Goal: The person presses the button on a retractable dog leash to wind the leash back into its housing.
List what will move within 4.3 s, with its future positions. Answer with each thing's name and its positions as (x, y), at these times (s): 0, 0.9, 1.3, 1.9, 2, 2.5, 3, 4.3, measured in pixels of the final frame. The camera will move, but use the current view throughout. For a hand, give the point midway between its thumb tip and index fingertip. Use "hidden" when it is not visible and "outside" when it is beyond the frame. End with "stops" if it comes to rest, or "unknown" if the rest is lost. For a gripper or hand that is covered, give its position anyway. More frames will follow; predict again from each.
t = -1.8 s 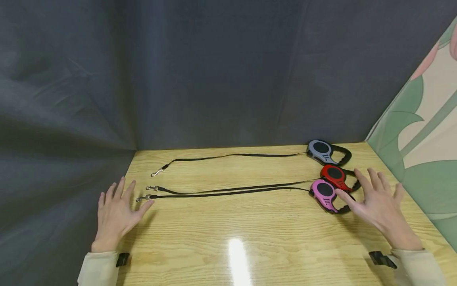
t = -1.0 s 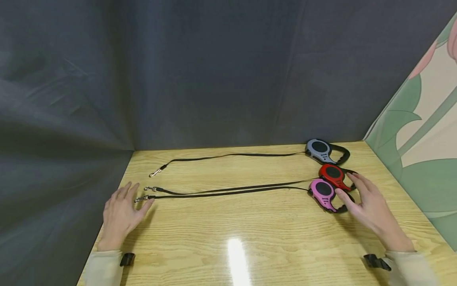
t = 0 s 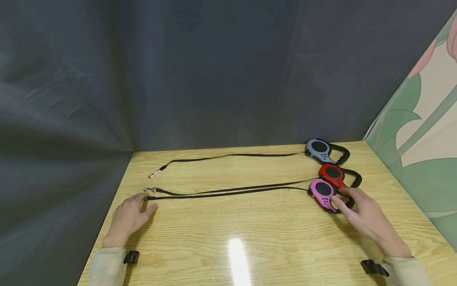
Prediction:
pink retractable dog leash: (326, 194) (326, 195) (326, 194) (326, 189) (327, 188) (328, 189) (327, 189) (341, 178)
left hand: (157, 199) (155, 204) (154, 205) (154, 208) (154, 209) (149, 206) (139, 200) (130, 185)
right hand: (341, 193) (336, 214) (336, 210) (336, 197) (337, 195) (334, 195) (334, 194) (352, 189)

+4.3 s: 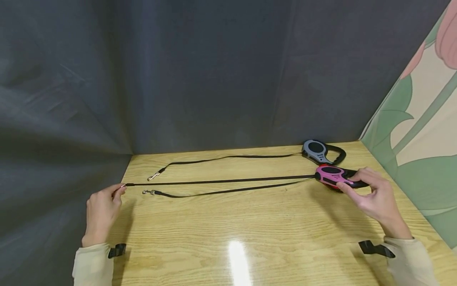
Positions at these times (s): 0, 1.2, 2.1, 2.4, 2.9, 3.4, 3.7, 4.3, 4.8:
pink retractable dog leash: (336, 176) (337, 183) (326, 183) (324, 184) (320, 185) (316, 184) (315, 184) (313, 185) (309, 185)
left hand: (129, 187) (130, 188) (137, 190) (139, 192) (140, 193) (144, 193) (147, 193) (151, 193) (153, 194)
right hand: (348, 187) (352, 187) (340, 187) (338, 188) (334, 189) (329, 190) (328, 190) (326, 191) (321, 192)

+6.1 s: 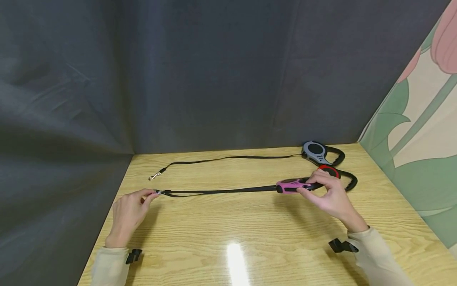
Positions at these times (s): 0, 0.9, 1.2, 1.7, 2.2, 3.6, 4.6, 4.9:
pink retractable dog leash: (295, 186) (292, 187) (291, 186) (287, 188) (283, 188) (275, 190) (270, 193) (268, 194)
left hand: (162, 194) (166, 193) (168, 194) (172, 193) (179, 194) (192, 199) (199, 200) (199, 201)
right hand: (307, 192) (304, 192) (303, 192) (299, 194) (295, 194) (287, 195) (280, 198) (278, 199)

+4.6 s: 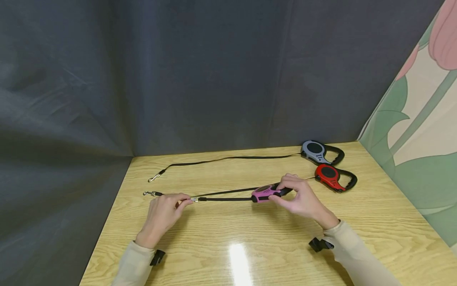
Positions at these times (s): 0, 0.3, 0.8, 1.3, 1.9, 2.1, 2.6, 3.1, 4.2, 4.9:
pink retractable dog leash: (268, 193) (266, 194) (263, 195) (261, 196) (258, 197) (257, 197) (254, 198) (253, 199) (251, 200) (245, 201)
left hand: (198, 201) (198, 202) (201, 205) (202, 203) (209, 202) (211, 202) (216, 204) (221, 206) (225, 212) (232, 203)
right hand: (278, 198) (277, 199) (273, 201) (270, 202) (268, 203) (267, 203) (264, 205) (262, 206) (259, 207) (257, 198)

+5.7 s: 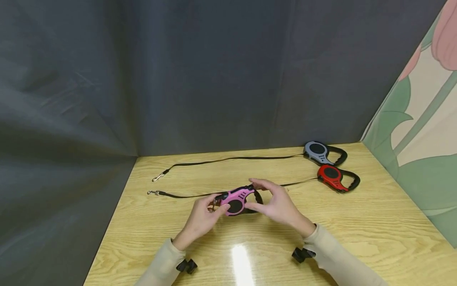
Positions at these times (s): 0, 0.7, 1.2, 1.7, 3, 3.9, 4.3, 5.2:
pink retractable dog leash: (239, 202) (230, 215) (230, 221) stops
left hand: (234, 202) (229, 218) (227, 226) (224, 225) (181, 199) (171, 196) (165, 194) (158, 195)
right hand: (251, 194) (245, 213) (243, 219) (244, 216) (297, 193) (320, 187) (331, 182) (349, 188)

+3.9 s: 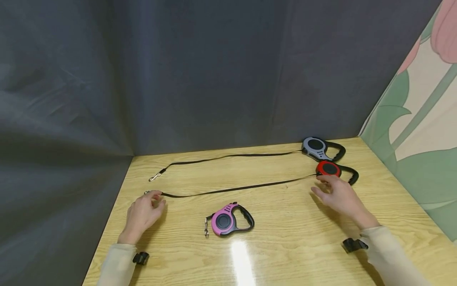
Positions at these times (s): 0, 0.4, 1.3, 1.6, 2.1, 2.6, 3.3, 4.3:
red retractable dog leash: (333, 172) (333, 172) (333, 174) (335, 174) (336, 176) (337, 173) (339, 175) (340, 177)
left hand: (168, 196) (162, 194) (155, 195) (155, 196) (155, 199) (156, 199) (155, 202) (151, 198)
right hand: (319, 184) (330, 179) (348, 184) (345, 188) (342, 190) (344, 183) (348, 177) (350, 177)

